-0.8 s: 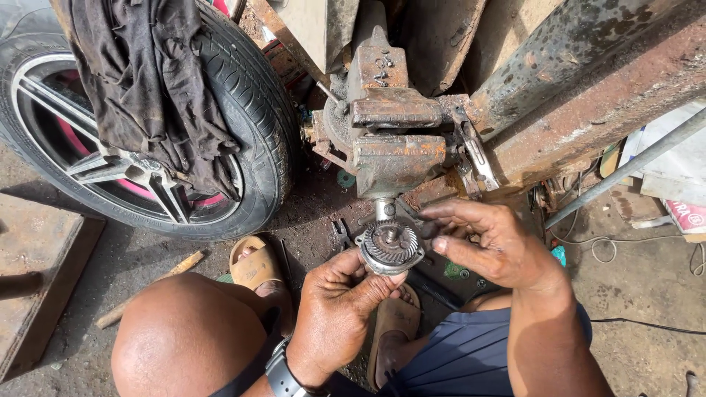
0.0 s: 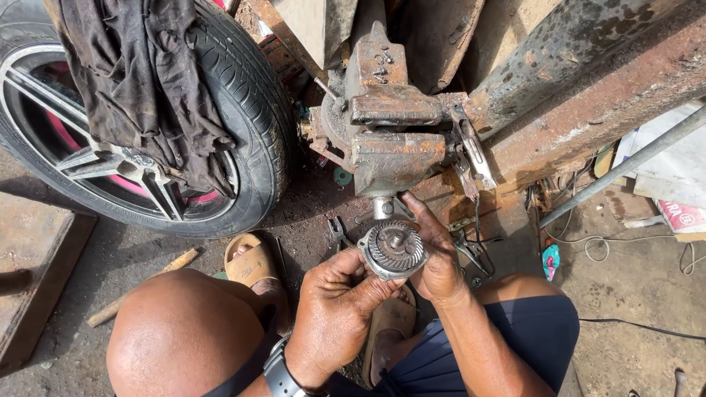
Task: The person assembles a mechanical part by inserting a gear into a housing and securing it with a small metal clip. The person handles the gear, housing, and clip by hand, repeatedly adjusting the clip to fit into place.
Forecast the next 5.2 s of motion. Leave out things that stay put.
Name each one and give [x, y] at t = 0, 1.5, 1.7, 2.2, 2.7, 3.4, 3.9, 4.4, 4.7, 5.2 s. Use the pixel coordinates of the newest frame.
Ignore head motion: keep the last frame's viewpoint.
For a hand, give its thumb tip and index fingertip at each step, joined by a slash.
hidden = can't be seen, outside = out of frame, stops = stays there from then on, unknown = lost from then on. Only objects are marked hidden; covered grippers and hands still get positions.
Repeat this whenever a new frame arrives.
bevel gear and metal housing assembly: [394, 248] [397, 264] [397, 263] [396, 264] [398, 266] [401, 266] [402, 258] [403, 258] [403, 258] [409, 262]
right hand: [411, 238]/[404, 196] [406, 234]/[392, 204] [409, 234]/[394, 208] [408, 237]/[391, 200] [411, 241]/[389, 202] [414, 241]/[391, 201] [422, 239]/[391, 198] [427, 231]/[394, 196] [422, 233]/[391, 197] [417, 235]/[388, 193]

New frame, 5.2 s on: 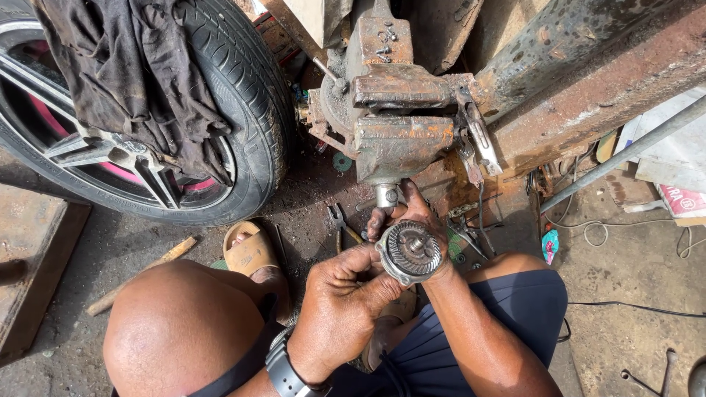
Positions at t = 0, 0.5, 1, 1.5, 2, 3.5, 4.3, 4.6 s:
bevel gear and metal housing assembly: [411, 251] [415, 252] [416, 249] [409, 239] [399, 230] [433, 263] [436, 253] [433, 254]
left hand: [409, 275]/[412, 262] [412, 275]/[412, 273] [416, 274]/[416, 267] [419, 271]/[418, 260] [413, 262]/[412, 256] [416, 285]/[415, 274] [429, 296]/[413, 240] [429, 291]/[417, 239]
right hand: [420, 223]/[389, 179] [413, 193]/[383, 207] [436, 236]/[399, 173] [424, 223]/[406, 177] [420, 228]/[405, 178] [459, 261]/[489, 218] [446, 251]/[452, 216] [445, 256]/[447, 219]

